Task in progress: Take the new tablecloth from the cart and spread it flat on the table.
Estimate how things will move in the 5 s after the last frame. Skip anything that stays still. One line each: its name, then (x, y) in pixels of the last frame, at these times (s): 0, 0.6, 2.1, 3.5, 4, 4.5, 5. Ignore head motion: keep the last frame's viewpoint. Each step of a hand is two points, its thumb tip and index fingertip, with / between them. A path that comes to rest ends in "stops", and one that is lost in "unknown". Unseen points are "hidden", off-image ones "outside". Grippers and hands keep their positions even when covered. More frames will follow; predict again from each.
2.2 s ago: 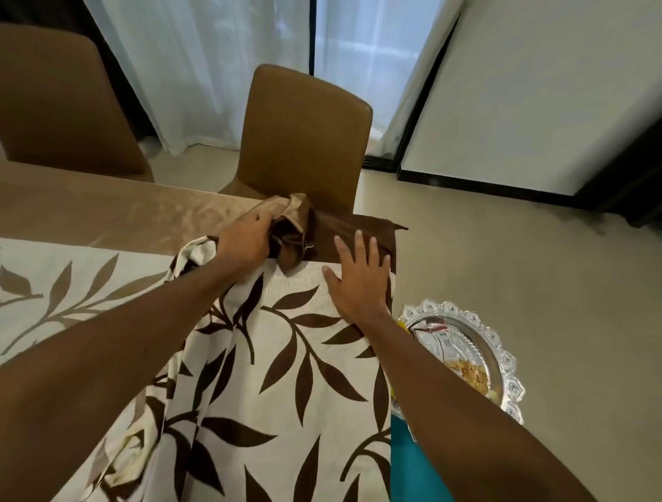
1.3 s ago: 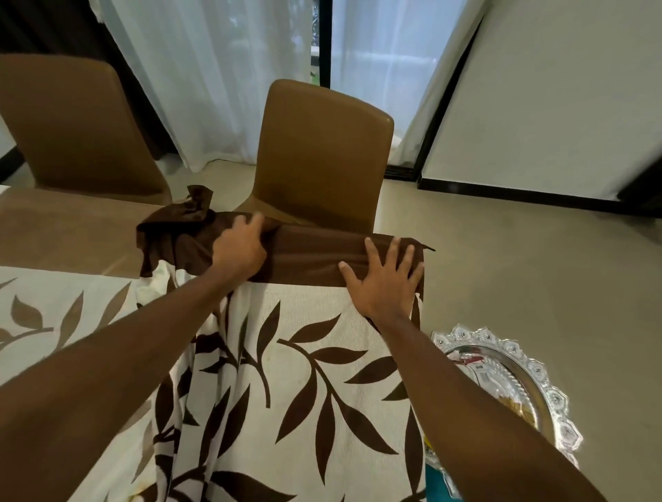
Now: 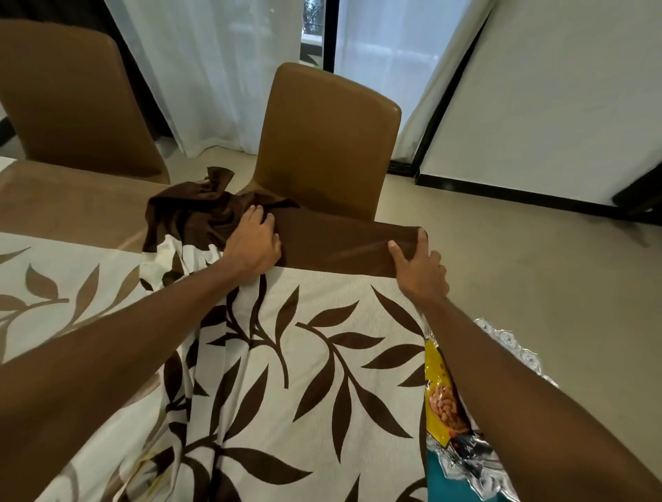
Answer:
white and brown leaf-patterned tablecloth: (248, 367) (256, 368) (203, 371) (158, 361) (116, 428) outside outside
left hand: (276, 231)/(267, 211) (319, 242)/(301, 215) (207, 244)/(216, 236) (112, 252)/(57, 213) (134, 455)/(75, 387) outside outside
right hand: (391, 243)/(420, 235) (423, 250)/(430, 234) (287, 287)/(304, 260) (231, 258)/(248, 232) (143, 435)/(163, 381) outside outside

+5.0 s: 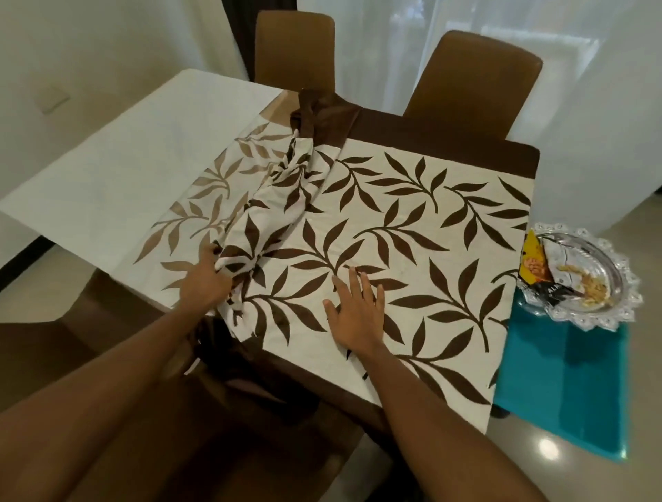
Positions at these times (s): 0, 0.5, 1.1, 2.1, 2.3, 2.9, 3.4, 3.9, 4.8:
white and brown leaf-patterned tablecloth: (336, 238) (298, 249) (299, 246) (197, 201) (181, 204) (193, 204) (162, 191) (129, 177) (180, 180)
left hand: (234, 271)/(212, 246) (215, 313)/(196, 271) (173, 296)/(172, 280) (41, 213)/(43, 212) (41, 213)/(35, 190) (74, 215)/(83, 196) (97, 186)/(112, 175) (69, 156)/(80, 143) (165, 103)/(167, 110)
right hand: (328, 300)/(337, 276) (269, 324)/(285, 301) (203, 298)/(223, 275) (159, 254)/(182, 245) (145, 240)/(166, 235) (124, 242)/(150, 231) (112, 201)/(137, 197) (118, 197)/(140, 195) (159, 155)/(183, 158)

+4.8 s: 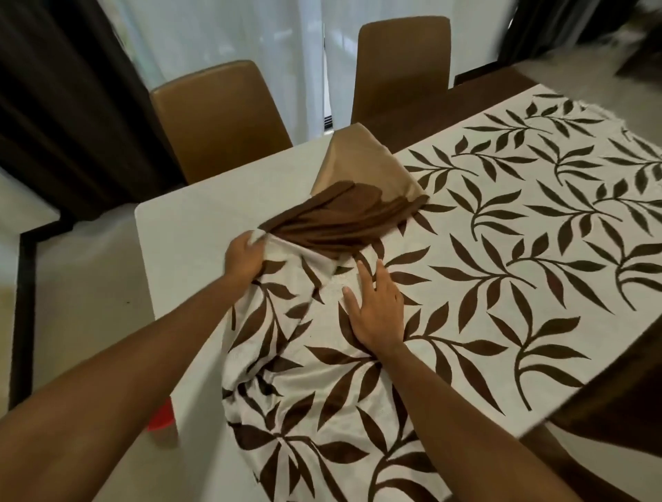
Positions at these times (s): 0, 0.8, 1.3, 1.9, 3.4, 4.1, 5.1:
white and brown leaf-patterned tablecloth: (455, 264) (358, 239) (343, 229) (319, 232) (384, 349) (382, 405) (374, 419)
left hand: (261, 236)/(268, 242) (210, 223)/(217, 227) (111, 235)/(95, 234) (88, 252)/(89, 242) outside outside outside
right hand: (348, 287)/(363, 265) (292, 259)/(306, 241) (285, 251)/(301, 237) (236, 248)/(251, 232) outside outside outside

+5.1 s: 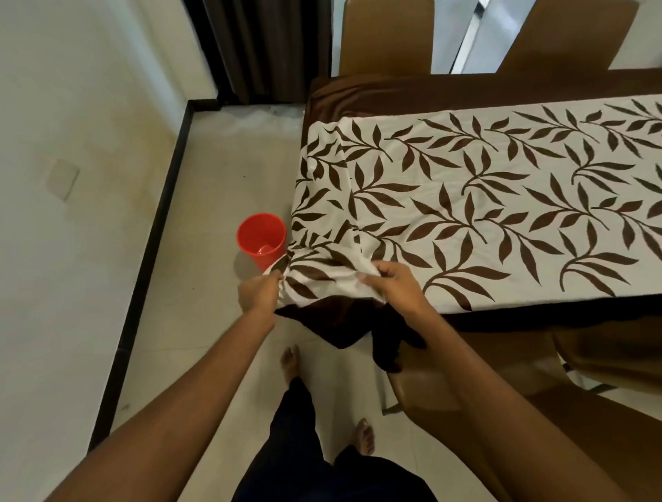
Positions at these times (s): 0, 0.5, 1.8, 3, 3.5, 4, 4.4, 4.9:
white and brown leaf-patterned tablecloth: (476, 191) (464, 191) (451, 137) (432, 124) (437, 132) (455, 157) (491, 170) (508, 174)
left hand: (280, 274)/(278, 281) (293, 284)/(290, 281) (345, 108)/(338, 96) (343, 85)/(339, 75) (343, 95)/(339, 87) (352, 171)/(350, 155) (363, 260)/(361, 235) (371, 293)/(371, 268)
right hand: (358, 275)/(356, 274) (349, 266)/(356, 249) (350, 110)/(361, 105) (360, 82)/(376, 77) (365, 100)/(379, 99) (368, 164)/(380, 156) (379, 255)/(389, 239) (389, 287)/(397, 271)

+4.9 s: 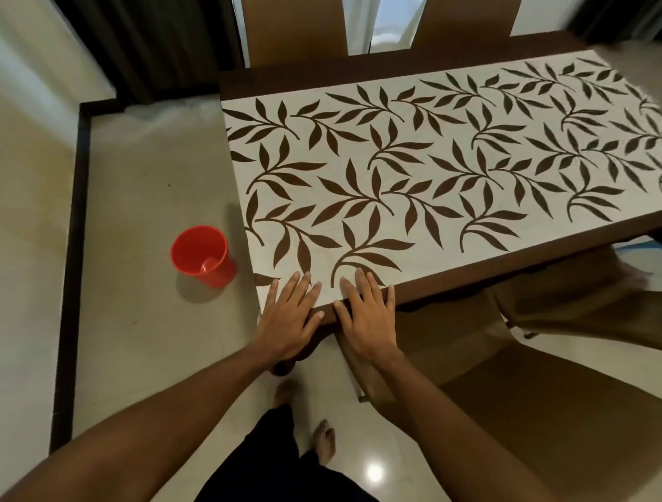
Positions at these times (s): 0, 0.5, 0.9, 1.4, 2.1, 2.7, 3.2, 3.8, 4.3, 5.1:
white and brown leaf-patterned tablecloth: (434, 166) (432, 158) (442, 168) (510, 173) (525, 156) (574, 142) (612, 136) (578, 140) (549, 130) (548, 112)
left hand: (321, 310)/(317, 281) (362, 265)/(356, 242) (419, 261)/(408, 237) (505, 278)/(482, 256) (574, 220)/(551, 205) (642, 192)/(616, 179) outside (651, 138)/(623, 129) (599, 82)/(581, 74) (575, 40)/(554, 33)
right hand: (339, 300)/(344, 279) (398, 255)/(406, 238) (421, 243)/(419, 227) (568, 267)/(566, 249) (636, 212)/(636, 198) outside outside outside/(652, 129) (602, 76)/(590, 68) (572, 41)/(569, 32)

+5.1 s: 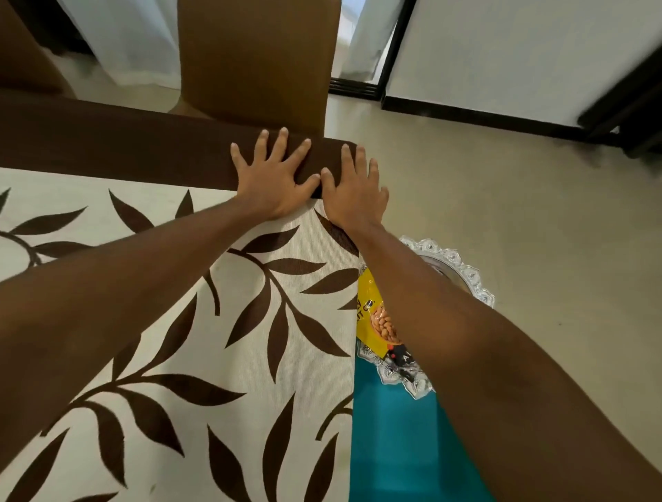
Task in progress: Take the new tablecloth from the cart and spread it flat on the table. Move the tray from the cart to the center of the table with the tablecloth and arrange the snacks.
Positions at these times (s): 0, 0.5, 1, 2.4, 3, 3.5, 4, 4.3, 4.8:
white and brown leaf-patterned tablecloth: (165, 311) outside stops
ornate silver tray with snack packets: (424, 305) (424, 305) (424, 305) (447, 323) (511, 407) outside outside outside outside
left hand: (319, 172)/(307, 140) (315, 197)/(304, 166) (326, 299)/(311, 255) (433, 286)/(398, 247) (430, 400)/(414, 382) outside outside unknown
right hand: (327, 169)/(349, 147) (324, 197)/(333, 175) (334, 273)/(341, 242) (505, 384)/(515, 375) outside outside outside outside outside

